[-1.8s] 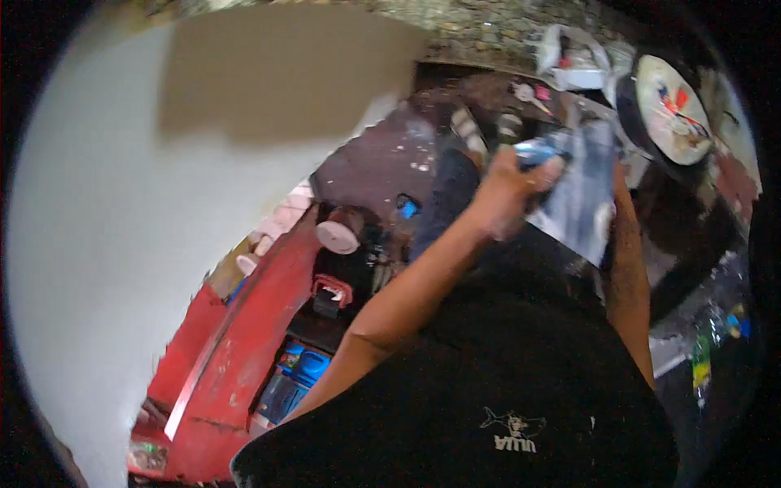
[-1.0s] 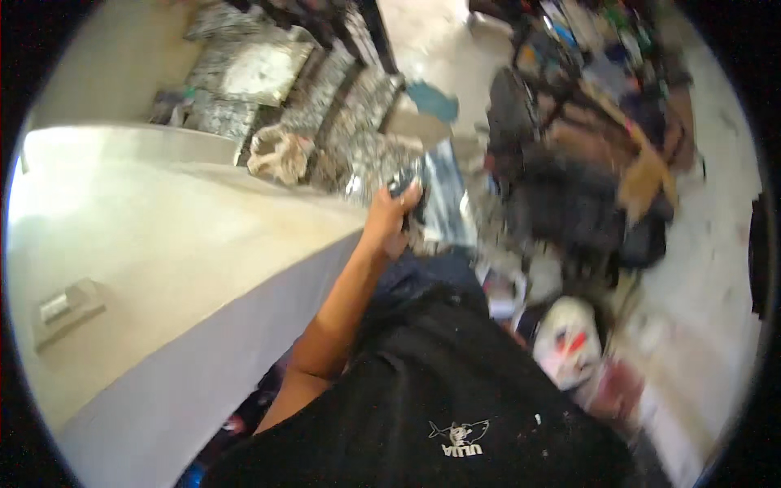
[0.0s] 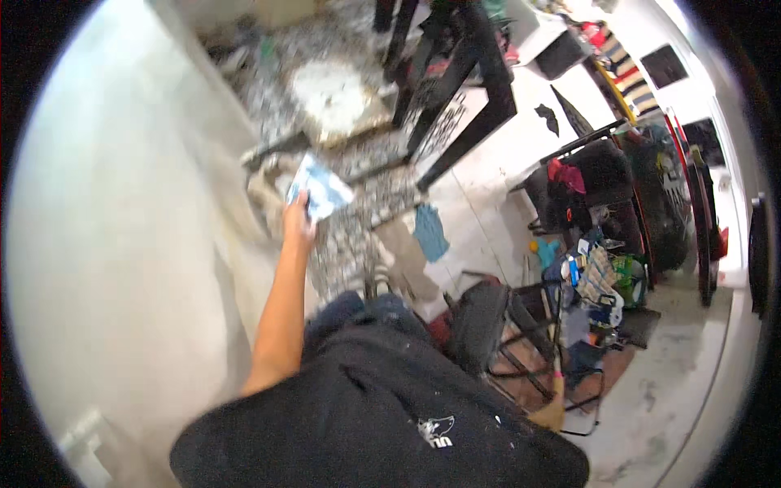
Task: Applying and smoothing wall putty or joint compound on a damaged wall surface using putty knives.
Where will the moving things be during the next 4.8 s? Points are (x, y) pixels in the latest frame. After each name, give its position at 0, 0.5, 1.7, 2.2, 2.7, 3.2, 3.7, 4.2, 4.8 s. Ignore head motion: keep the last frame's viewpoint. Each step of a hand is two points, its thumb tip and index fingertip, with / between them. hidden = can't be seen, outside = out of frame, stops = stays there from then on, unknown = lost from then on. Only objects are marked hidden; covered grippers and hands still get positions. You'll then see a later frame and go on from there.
wide steel putty knife with blue grip: (318, 189) (292, 210) (349, 219) (351, 198) (348, 193) (349, 200) (344, 194) (323, 137) (307, 85)
steel putty knife with dark grip: hidden (439, 283) (340, 99) (345, 108) (339, 110) (328, 113) (343, 101) (346, 73) (325, 65)
left hand: (305, 191)/(307, 185) (278, 209)/(281, 204) (337, 222)/(338, 227) (343, 199)/(344, 205) (339, 197)/(341, 199) (340, 202)/(342, 206) (335, 196)/(334, 200) (314, 139)/(314, 142) (302, 87)/(303, 86)
right hand: (463, 346)/(467, 332) (418, 235)/(421, 222) (348, 100)/(341, 97) (348, 113)/(341, 111) (348, 111)/(339, 111) (333, 112)/(327, 113) (354, 94)/(345, 99) (351, 74)/(345, 70) (334, 72)/(325, 66)

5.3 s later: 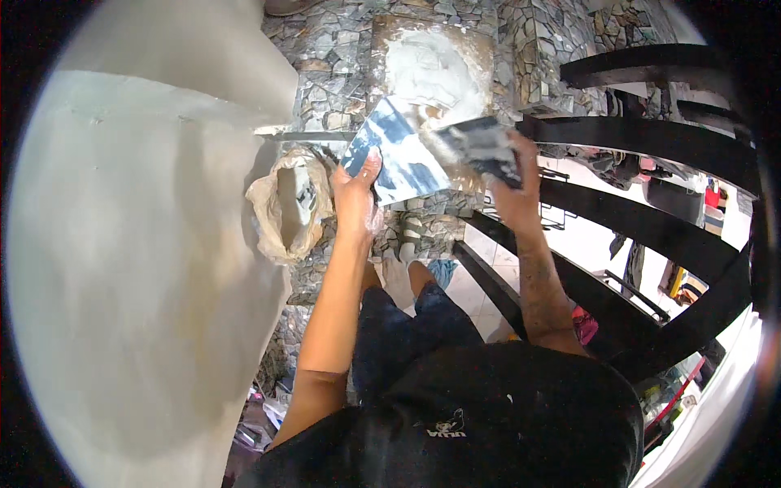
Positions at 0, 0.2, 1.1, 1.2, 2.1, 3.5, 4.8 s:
wide steel putty knife with blue grip: (393, 155) (398, 157) (356, 229) (354, 234) (376, 205) (364, 248) (369, 270)
steel putty knife with dark grip: (481, 150) (451, 175) (430, 132) (430, 138) (457, 115) (425, 162) (423, 132)
left hand: (375, 157)/(375, 150) (381, 154)/(380, 149) (342, 229)/(342, 218) (339, 233)/(340, 224) (365, 204)/(364, 198) (348, 246)/(351, 233) (355, 265)/(356, 261)
right hand: (491, 182)/(500, 141) (460, 190)/(445, 163) (428, 142)/(422, 132) (430, 150)/(419, 143) (469, 124)/(463, 107) (420, 172)/(426, 173) (431, 143)/(421, 136)

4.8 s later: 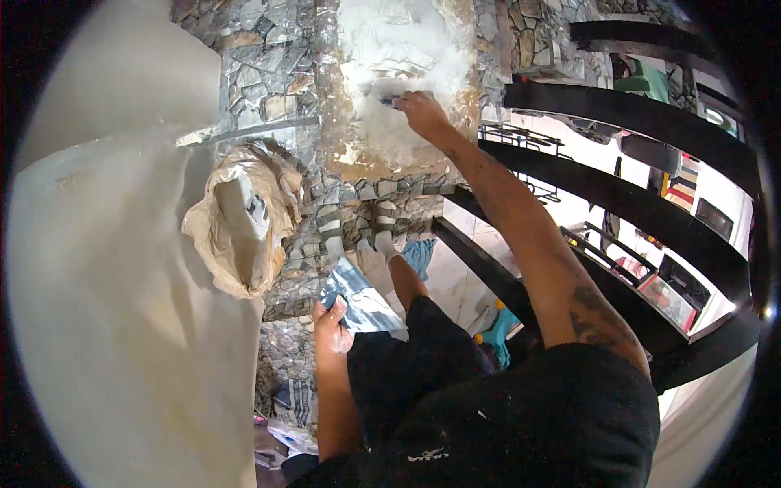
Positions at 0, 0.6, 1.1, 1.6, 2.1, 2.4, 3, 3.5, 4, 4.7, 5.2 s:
wide steel putty knife with blue grip: (360, 299) (376, 280) (366, 217) (535, 232) outside outside (544, 482) outside (575, 474) (557, 423) (543, 432)
steel putty knife with dark grip: (400, 99) (421, 70) (416, 88) (717, 320) outside (637, 453) (682, 379) (581, 352) (570, 391) (577, 390) (583, 391)
left hand: (341, 298)/(340, 289) (358, 282)/(354, 273) (351, 219)/(348, 215) (502, 234)/(494, 179) outside outside outside/(574, 464) outside outside (498, 455)/(520, 437) (429, 451)/(530, 462)
right hand: (411, 112)/(398, 104) (435, 80)/(420, 70) (429, 92)/(421, 86) (704, 331)/(727, 318) (578, 487)/outside (597, 443)/(635, 477) (722, 373)/(711, 349) (618, 346)/(621, 324) (581, 404)/(607, 355) (602, 388)/(602, 368) (599, 392)/(606, 373)

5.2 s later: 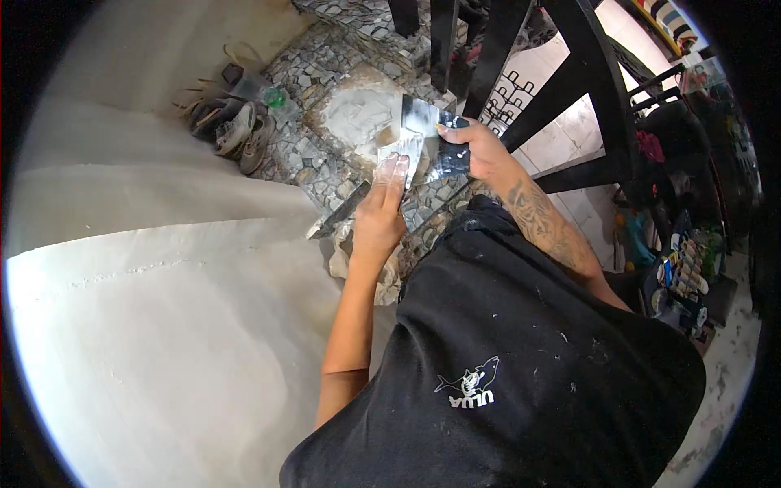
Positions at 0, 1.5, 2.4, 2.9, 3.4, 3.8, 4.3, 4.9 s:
wide steel putty knife with blue grip: (400, 159) (342, 164) (388, 180) (363, 178) (360, 174) (352, 185) (370, 206) (341, 240)
steel putty knife with dark grip: (434, 139) (427, 147) (421, 106) (442, 109) (414, 122) (405, 148) (424, 206) (413, 146)
left hand: (390, 204)/(400, 167) (338, 192)/(331, 177) (387, 200)/(374, 185) (353, 183)/(352, 178) (358, 182)/(361, 179) (352, 187)/(347, 180) (370, 209)/(366, 195) (329, 255)/(325, 246)
right hand: (444, 131)/(433, 125) (441, 140)/(432, 130) (448, 103)/(431, 86) (466, 105)/(455, 91) (430, 120)/(423, 104) (423, 158)/(410, 132) (446, 225)/(414, 225) (453, 142)/(450, 131)

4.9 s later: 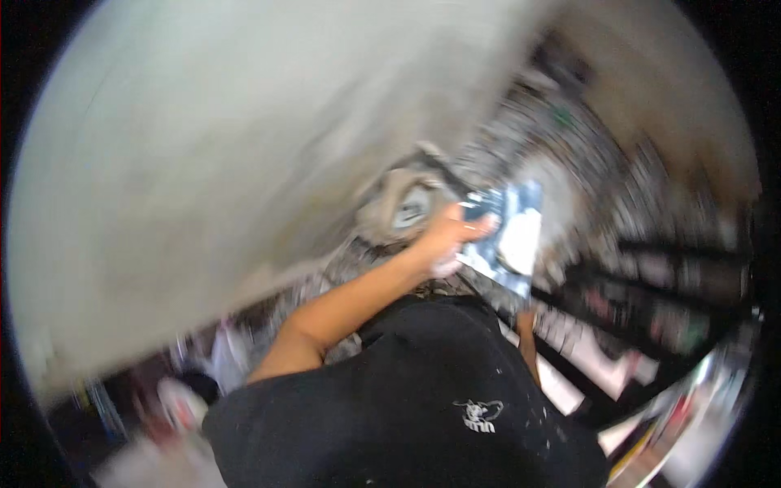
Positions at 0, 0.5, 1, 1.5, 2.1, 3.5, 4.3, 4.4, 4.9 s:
wide steel putty knife with blue grip: (503, 234) (479, 228) (467, 228) (438, 238) (338, 306) (203, 160) (123, 109) (134, 81) (213, 37)
steel putty knife with dark grip: (531, 264) (525, 247) (505, 221) (485, 196) hidden hidden (361, 348) (288, 315) (262, 257)
left hand: (488, 221)/(489, 212) (465, 224)/(465, 214) (453, 229)/(449, 219) (424, 238)/(417, 233) (331, 323)/(318, 314) (178, 167)/(185, 159) (112, 107)/(124, 102) (121, 81)/(132, 75) (208, 26)/(219, 25)
right hand: (519, 289)/(527, 285) (515, 218)/(513, 214) (485, 217)/(480, 216) (483, 198)/(476, 199) (485, 218)/(481, 220) (454, 278)/(455, 281) (354, 369)/(358, 364) (261, 317)/(270, 314) (260, 253)/(276, 252)

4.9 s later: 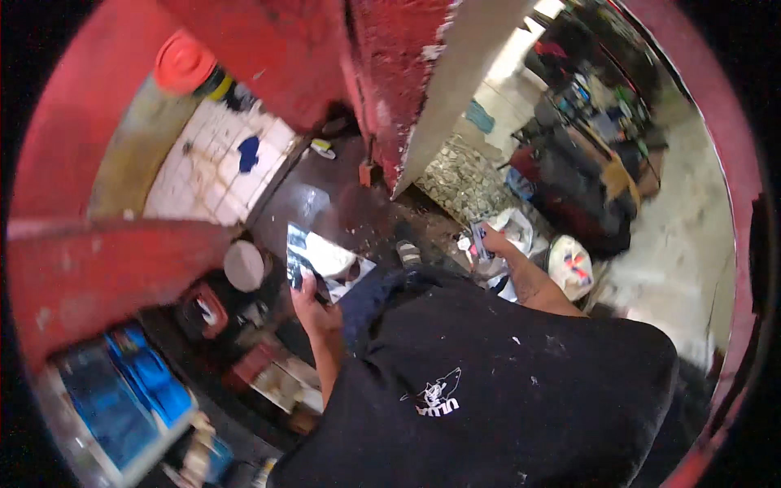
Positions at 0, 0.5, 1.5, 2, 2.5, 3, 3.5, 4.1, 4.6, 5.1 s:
wide steel putty knife with blue grip: (322, 262) (302, 224) (363, 222) (384, 230) (366, 268) (392, 305) (374, 307) hidden hidden hidden
steel putty knife with dark grip: (481, 242) (471, 273) (369, 246) (400, 270) (430, 320) (473, 288) (400, 225) (397, 197) (397, 193) (400, 190)
left hand: (308, 271)/(305, 262) (284, 221)/(291, 218) (357, 217)/(368, 216) (382, 221)/(389, 228) (357, 253)/(359, 254) (393, 298)/(393, 299) (379, 306)/(374, 305) (375, 309)/(376, 309) (380, 302)/(376, 303) (379, 311)/(376, 310)
right hand: (478, 243)/(475, 231) (465, 285)/(482, 264) (384, 268)/(372, 242) (406, 266)/(391, 249) (435, 325)/(438, 309) (481, 294)/(483, 278) (410, 231)/(412, 222) (399, 198)/(402, 189) (397, 193)/(399, 185) (393, 191)/(401, 185)

